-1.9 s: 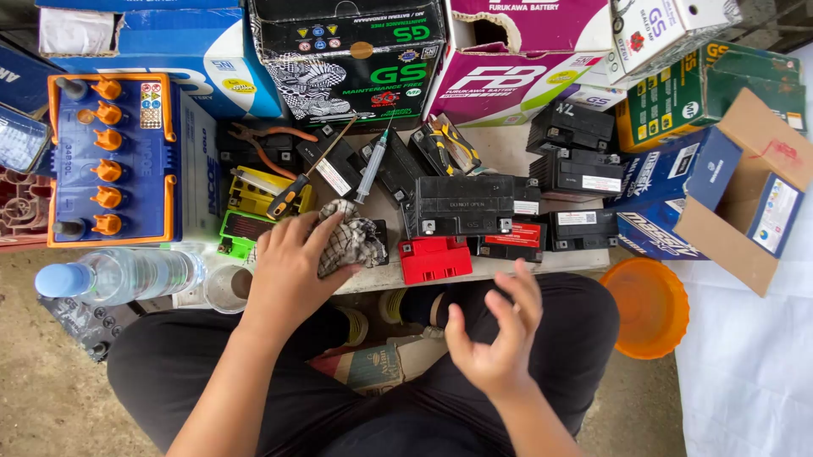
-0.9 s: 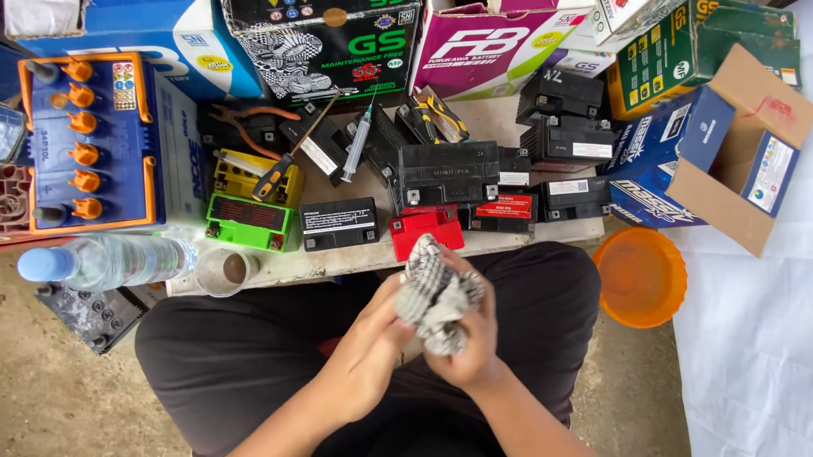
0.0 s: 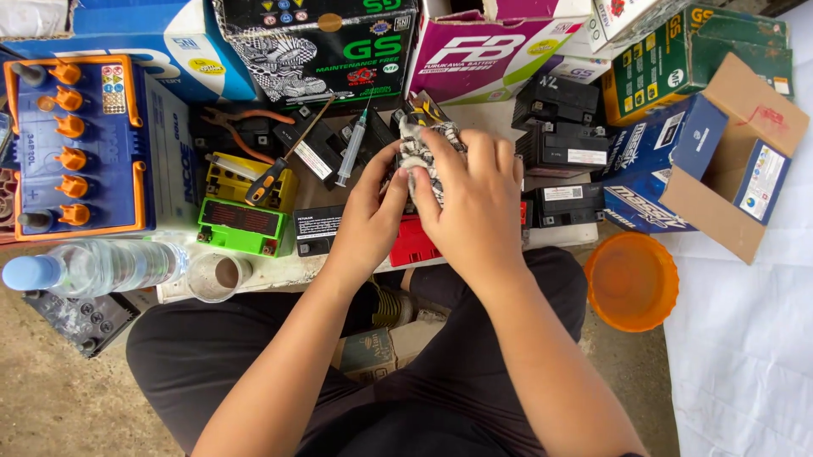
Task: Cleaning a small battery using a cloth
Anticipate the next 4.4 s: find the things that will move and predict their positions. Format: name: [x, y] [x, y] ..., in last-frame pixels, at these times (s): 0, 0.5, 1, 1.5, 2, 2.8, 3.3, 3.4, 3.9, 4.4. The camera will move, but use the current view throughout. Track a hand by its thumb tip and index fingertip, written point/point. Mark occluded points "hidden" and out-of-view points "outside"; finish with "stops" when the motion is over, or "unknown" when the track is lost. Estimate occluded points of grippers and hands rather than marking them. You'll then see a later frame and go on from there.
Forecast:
black-and-white checked cloth: [426, 155] [418, 148] [419, 150] [451, 149] [441, 156] [478, 146] [527, 146] [534, 134] [487, 152] [494, 150]
small black battery: [445, 184] [434, 183] [436, 189] [432, 187] [444, 186] [450, 174] [454, 172] [453, 171] [451, 172] [465, 167]
left hand: [409, 174]/[407, 144] [408, 171]/[399, 132] [409, 171]/[401, 142] [405, 183]/[382, 139] [406, 185]/[382, 143] [416, 181]/[412, 147] [413, 181]/[420, 146] [413, 182]/[418, 148] [412, 183]/[419, 150] [456, 142]/[453, 149]
right hand: [415, 170]/[424, 132] [415, 164]/[412, 148] [416, 163]/[416, 145] [447, 160]/[451, 141] [436, 168]/[433, 143] [466, 161]/[465, 135] [516, 155]/[519, 129] [522, 142]/[525, 113] [479, 162]/[476, 139] [483, 160]/[484, 135]

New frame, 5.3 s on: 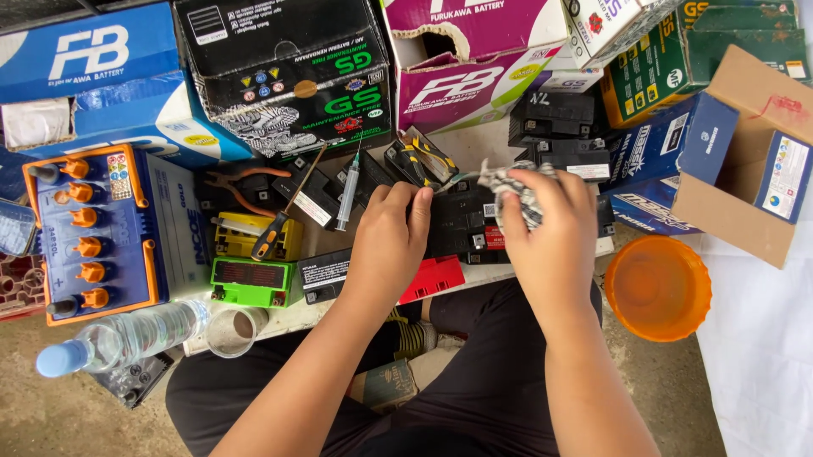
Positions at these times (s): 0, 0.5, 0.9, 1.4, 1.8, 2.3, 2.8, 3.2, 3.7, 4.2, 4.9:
black-and-white checked cloth: [516, 193] [458, 196] [458, 196] [464, 203] [457, 201] [462, 191] [464, 188] [471, 181] [467, 182] [455, 185] [448, 190]
small black battery: [451, 225] [435, 229] [435, 232] [437, 234] [433, 237] [438, 231] [438, 227] [440, 225] [435, 228] [433, 231] [432, 235]
left hand: [427, 193]/[423, 204] [425, 191]/[421, 203] [422, 192]/[419, 203] [424, 196]/[419, 207] [422, 197]/[419, 208] [413, 188]/[420, 197] [412, 203]/[420, 195] [412, 220]/[417, 197] [408, 220]/[415, 199] [402, 234]/[416, 201] [401, 234]/[414, 203]
right hand: [510, 196]/[509, 175] [451, 202]/[447, 181] [451, 201]/[449, 183] [454, 208]/[450, 192] [454, 206]/[458, 193] [447, 195]/[450, 182] [457, 202]/[450, 184] [477, 198]/[465, 178] [471, 198]/[461, 177] [452, 201]/[439, 160] [450, 204]/[433, 167]

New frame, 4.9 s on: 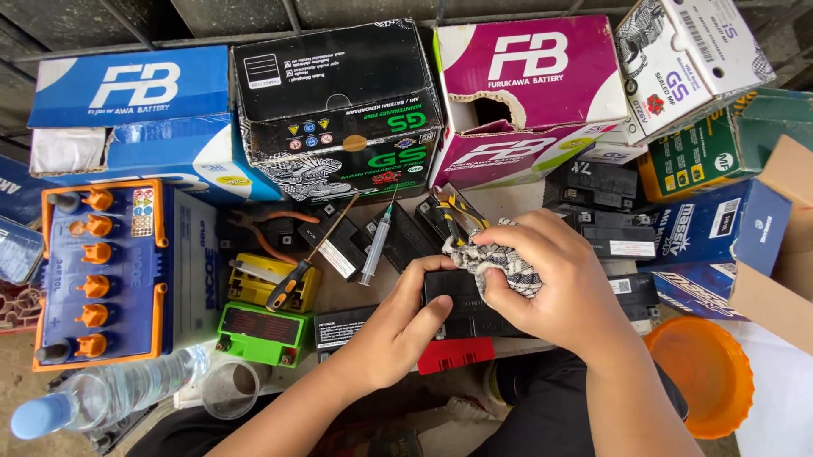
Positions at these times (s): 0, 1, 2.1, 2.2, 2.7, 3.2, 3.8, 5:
black-and-white checked cloth: [495, 264] [477, 277] [485, 258] [505, 261] [486, 261] [465, 243] [460, 246] [472, 345]
right hand: [495, 278]/[482, 239] [472, 304]/[466, 256] [482, 284]/[475, 255] [495, 274]/[487, 243] [482, 276]/[478, 235] [459, 267]/[459, 250] [463, 274]/[454, 243] [461, 368]/[471, 328]

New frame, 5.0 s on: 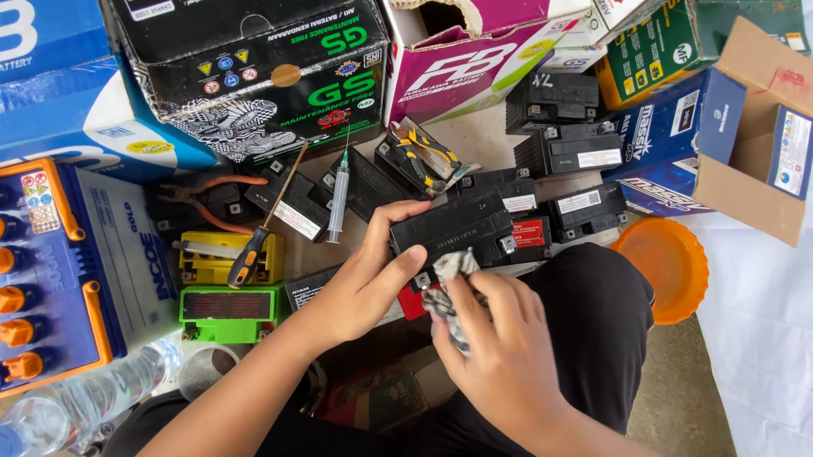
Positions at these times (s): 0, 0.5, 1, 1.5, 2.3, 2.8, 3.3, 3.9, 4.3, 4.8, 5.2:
black-and-white checked cloth: [452, 294] [452, 317] [453, 338] [449, 211] [532, 174] [451, 208] [473, 203] [449, 220] [442, 208] [494, 190] [529, 149]
small black battery: [452, 239] [454, 237] [454, 239] [448, 242] [454, 241] [448, 243] [443, 246] [436, 254] [425, 250] [448, 239] [453, 239]
left hand: [413, 252]/[423, 208] [413, 251]/[425, 209] [415, 250]/[425, 207] [417, 251]/[421, 210] [414, 255]/[417, 205] [437, 286]/[437, 250] [441, 291]/[429, 244] [439, 298]/[428, 253] [417, 300]/[429, 252] [432, 294]/[429, 246] [434, 295]/[438, 246]
right hand: [443, 319]/[449, 278] [442, 343]/[451, 290] [450, 362]/[451, 300] [446, 226]/[447, 200] [523, 174]/[528, 153] [446, 211]/[440, 184] [450, 217]/[448, 148] [430, 239]/[424, 184] [429, 224]/[420, 190] [480, 185]/[479, 161] [506, 136]/[517, 101]

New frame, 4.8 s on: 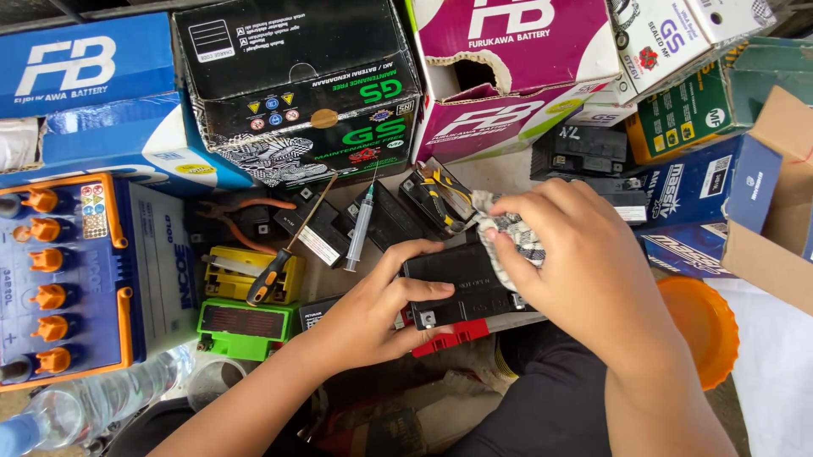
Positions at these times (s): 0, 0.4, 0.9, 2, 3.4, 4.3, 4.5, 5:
black-and-white checked cloth: [511, 241] [547, 209] [572, 208] [389, 266] [320, 239] [386, 272] [404, 286] [389, 298]
small black battery: [462, 284] [468, 285] [468, 281] [476, 274] [434, 273] [444, 271] [446, 274] [431, 276]
left hand: [442, 333]/[444, 287] [444, 335]/[452, 288] [435, 304]/[445, 290] [420, 316]/[389, 202] [316, 229]/[311, 188] [379, 302]/[383, 250] [401, 318]/[406, 265] [390, 327]/[393, 280]
right hand: [497, 235]/[499, 212] [526, 195]/[539, 165] [559, 187]/[567, 156] [431, 294]/[404, 182] [422, 319]/[437, 229] [421, 328]/[440, 227] [425, 339]/[439, 227] [453, 322]/[434, 225]

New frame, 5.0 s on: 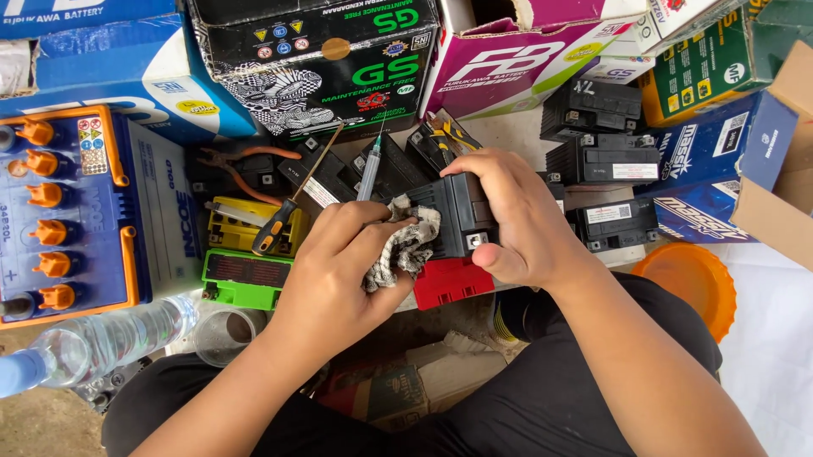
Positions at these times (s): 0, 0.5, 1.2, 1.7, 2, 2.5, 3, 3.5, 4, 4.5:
black-and-white checked cloth: [401, 244] [407, 235] [385, 226] [407, 227] [375, 237] [397, 238] [394, 244] [409, 242] stops
small black battery: [447, 218] [453, 217] [448, 214] [455, 217] [445, 217] [477, 211] [474, 218] [480, 209] [490, 211] [490, 212]
left hand: [402, 275]/[406, 225] [410, 266]/[405, 225] [393, 251]/[380, 213] [414, 257]/[399, 215] [379, 251]/[372, 210] [438, 278]/[426, 199] [438, 277]/[425, 213] [451, 270]/[437, 207] [458, 277]/[445, 201] [456, 276]/[445, 203]
right hand: [473, 259]/[449, 170] [472, 246]/[449, 172] [458, 215]/[446, 174] [455, 230]/[447, 175] [430, 267]/[447, 171] [497, 234]/[482, 164] [508, 230]/[480, 169] [529, 206]/[483, 143] [572, 156]/[475, 134] [531, 175]/[495, 133]

